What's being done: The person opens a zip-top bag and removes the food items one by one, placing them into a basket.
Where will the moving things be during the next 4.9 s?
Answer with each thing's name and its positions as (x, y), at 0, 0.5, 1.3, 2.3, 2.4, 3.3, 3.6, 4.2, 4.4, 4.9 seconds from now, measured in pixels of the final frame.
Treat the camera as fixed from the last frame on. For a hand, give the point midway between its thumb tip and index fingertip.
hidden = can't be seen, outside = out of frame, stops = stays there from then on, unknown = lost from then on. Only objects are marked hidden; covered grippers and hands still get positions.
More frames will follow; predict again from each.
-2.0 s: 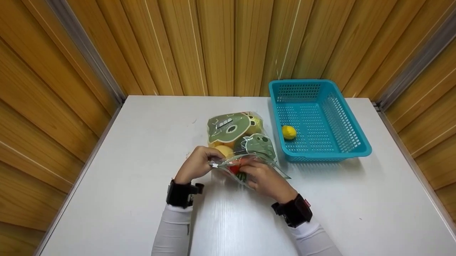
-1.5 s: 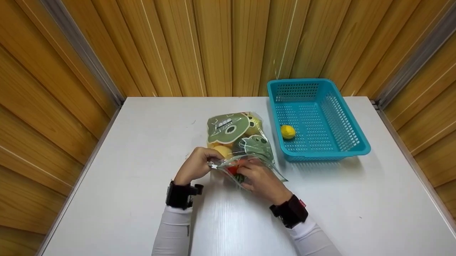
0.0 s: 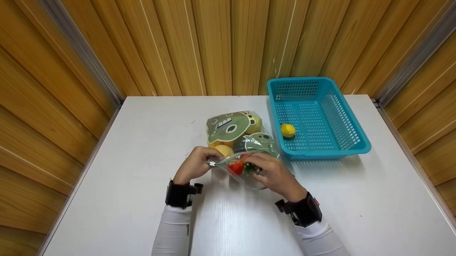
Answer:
orange carrot with green top: (247, 164) (248, 164) (257, 161) (298, 134) (300, 131) (311, 126) (300, 132) (316, 136) stops
right hand: (252, 169) (257, 167) (277, 160) (330, 138) (330, 136) (317, 139) (310, 140) (301, 143) (300, 144) (279, 158)

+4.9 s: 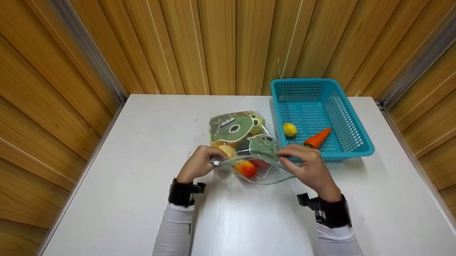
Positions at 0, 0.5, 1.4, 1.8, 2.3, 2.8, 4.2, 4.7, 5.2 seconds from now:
red-yellow mango: (246, 169) (246, 169) (242, 171) (244, 172) (254, 171) (274, 162) (301, 142) (293, 142) (293, 142)
right hand: (282, 159) (261, 178) (246, 174) (246, 175) (259, 174) (278, 165) (306, 142) (304, 142) (282, 156)

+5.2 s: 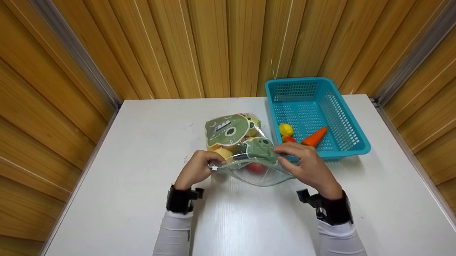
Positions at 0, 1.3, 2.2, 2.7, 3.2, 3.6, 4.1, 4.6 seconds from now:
pinkish-red apple: (256, 166) (256, 166) (254, 166) (253, 169) (251, 172) (252, 173) (258, 170) (277, 152)
right hand: (279, 157) (257, 166) (258, 168) (255, 168) (253, 173) (254, 176) (261, 171) (282, 154)

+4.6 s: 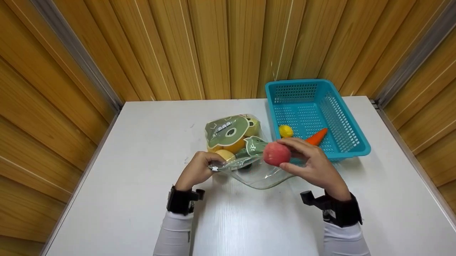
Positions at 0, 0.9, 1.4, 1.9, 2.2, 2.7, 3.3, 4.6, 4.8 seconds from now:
pinkish-red apple: (276, 154) (314, 140) (320, 146) (328, 147) (335, 147) stops
right hand: (282, 156) (317, 141) (326, 143) (316, 142) (303, 143) (272, 170) (257, 168) (250, 171) (250, 171)

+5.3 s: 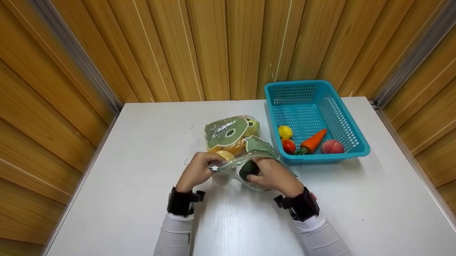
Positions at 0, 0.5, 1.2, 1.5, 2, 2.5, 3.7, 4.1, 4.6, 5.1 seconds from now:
dark green avocado: (249, 170) (252, 172) (267, 166) (283, 150) (302, 139) (307, 144) stops
right hand: (251, 169) (255, 174) (274, 165) (291, 151) (307, 139) (311, 143) (277, 163) (261, 176) (247, 172) (236, 166)

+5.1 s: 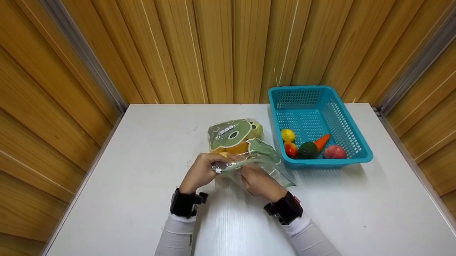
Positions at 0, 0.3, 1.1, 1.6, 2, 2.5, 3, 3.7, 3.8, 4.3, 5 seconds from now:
yellow-pink peach: (227, 158) (227, 159) (233, 162) (239, 166) (241, 169) (245, 171) (248, 174) (254, 178) (256, 179) (265, 173) (288, 158)
right hand: (239, 168) (233, 171) (235, 170) (242, 170) (244, 171) (245, 175) (251, 171) (256, 178) (257, 178) (267, 171) (297, 156)

